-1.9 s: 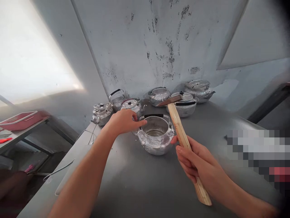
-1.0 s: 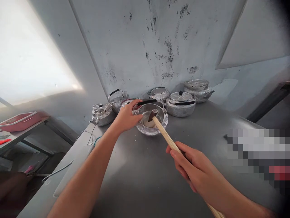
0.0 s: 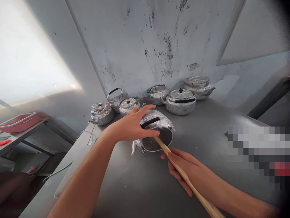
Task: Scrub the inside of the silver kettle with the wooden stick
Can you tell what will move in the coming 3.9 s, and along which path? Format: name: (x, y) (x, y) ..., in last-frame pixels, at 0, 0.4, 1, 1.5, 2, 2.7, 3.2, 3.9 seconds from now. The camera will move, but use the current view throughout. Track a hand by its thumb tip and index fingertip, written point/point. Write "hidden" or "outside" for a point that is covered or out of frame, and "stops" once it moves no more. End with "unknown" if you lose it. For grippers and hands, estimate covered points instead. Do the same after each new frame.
dented lidless silver kettle: (155, 130) (155, 133) (155, 136) stops
wooden stick with metal hammer head: (177, 166) (174, 167) (170, 171) stops
left hand: (161, 134)/(155, 109) (165, 134)/(157, 113) (166, 131)/(163, 117) stops
right hand: (167, 150)/(164, 163) (165, 155)/(166, 172) (163, 159)/(170, 183) (163, 162)/(166, 183) (163, 159)/(166, 179) (163, 159)/(166, 179) (164, 160)/(170, 183) (163, 159)/(170, 182)

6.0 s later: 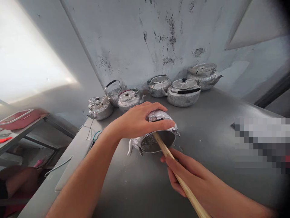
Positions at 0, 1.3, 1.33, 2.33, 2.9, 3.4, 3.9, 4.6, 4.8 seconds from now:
left hand: (174, 123)/(169, 114) (171, 128)/(169, 111) (171, 128)/(169, 111) (171, 128)/(169, 111) (177, 129)/(174, 112) (174, 128)/(171, 112) (172, 128)/(169, 112) stops
right hand: (163, 154)/(172, 178) (159, 162)/(170, 176) (159, 161)/(169, 175) (163, 159)/(169, 177) (160, 161)/(166, 174) (156, 157)/(165, 171) (159, 157)/(169, 171) (157, 158)/(169, 173) (157, 159)/(169, 174)

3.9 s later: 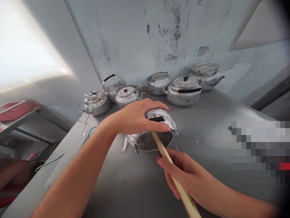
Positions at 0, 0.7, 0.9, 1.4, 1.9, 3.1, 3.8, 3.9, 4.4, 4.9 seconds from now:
dented lidless silver kettle: (154, 130) (154, 129) (154, 129) (155, 129) (155, 129) (155, 130) (155, 129) (155, 129) (157, 127) (162, 129)
left hand: (171, 128)/(169, 111) (171, 126)/(168, 110) (171, 126)/(168, 110) (172, 125)/(168, 110) (171, 125)/(168, 110) (171, 130)/(170, 111) (176, 126)/(171, 112) (175, 125)/(171, 112) (179, 122)/(167, 112) (185, 122)/(176, 110)
right hand: (156, 156)/(165, 171) (154, 157)/(164, 172) (153, 158)/(165, 174) (154, 158)/(165, 176) (153, 158)/(166, 175) (154, 157)/(164, 173) (154, 163)/(167, 181) (153, 164)/(166, 182) (158, 163)/(166, 182) (163, 163)/(172, 186)

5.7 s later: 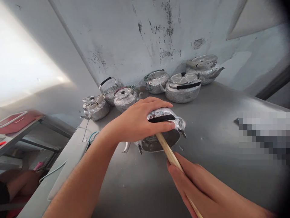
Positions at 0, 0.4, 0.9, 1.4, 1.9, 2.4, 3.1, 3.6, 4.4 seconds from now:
right hand: (166, 166)/(173, 187) (166, 166)/(175, 191) (166, 163)/(174, 186) (166, 163)/(175, 187) (167, 162)/(175, 186) (167, 158)/(174, 183) (167, 162)/(172, 184) (167, 161)/(172, 180) (167, 159)/(173, 182)

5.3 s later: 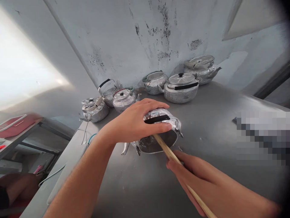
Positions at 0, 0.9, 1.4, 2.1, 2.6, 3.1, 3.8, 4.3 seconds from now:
dented lidless silver kettle: (156, 130) (156, 130) (157, 132) (148, 134) (152, 133) stops
wooden stick with metal hammer head: (176, 164) (176, 164) (181, 165) (176, 171) (173, 168) (174, 167) stops
left hand: (173, 126)/(170, 109) (173, 126)/(170, 108) (175, 130)/(173, 111) (173, 131)/(159, 119) (173, 126)/(167, 114) (169, 124)/(166, 113) stops
right hand: (166, 159)/(172, 184) (167, 157)/(171, 184) (167, 156)/(174, 177) (160, 157)/(167, 180) (165, 162)/(168, 186) (164, 156)/(167, 181) (165, 153)/(164, 176) (163, 158)/(168, 180)

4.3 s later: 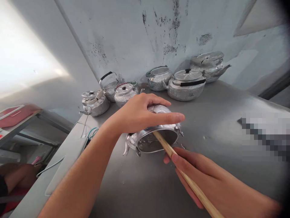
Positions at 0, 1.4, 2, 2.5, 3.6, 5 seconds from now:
left hand: (175, 119)/(171, 108) (186, 116)/(171, 107) (188, 117)/(172, 107) (184, 119)/(168, 106) (190, 113)/(170, 106) (188, 112)/(170, 105)
right hand: (167, 156)/(171, 178) (167, 153)/(169, 176) (167, 153)/(167, 174) (170, 149)/(167, 169) (166, 153)/(170, 179) (166, 153)/(166, 176)

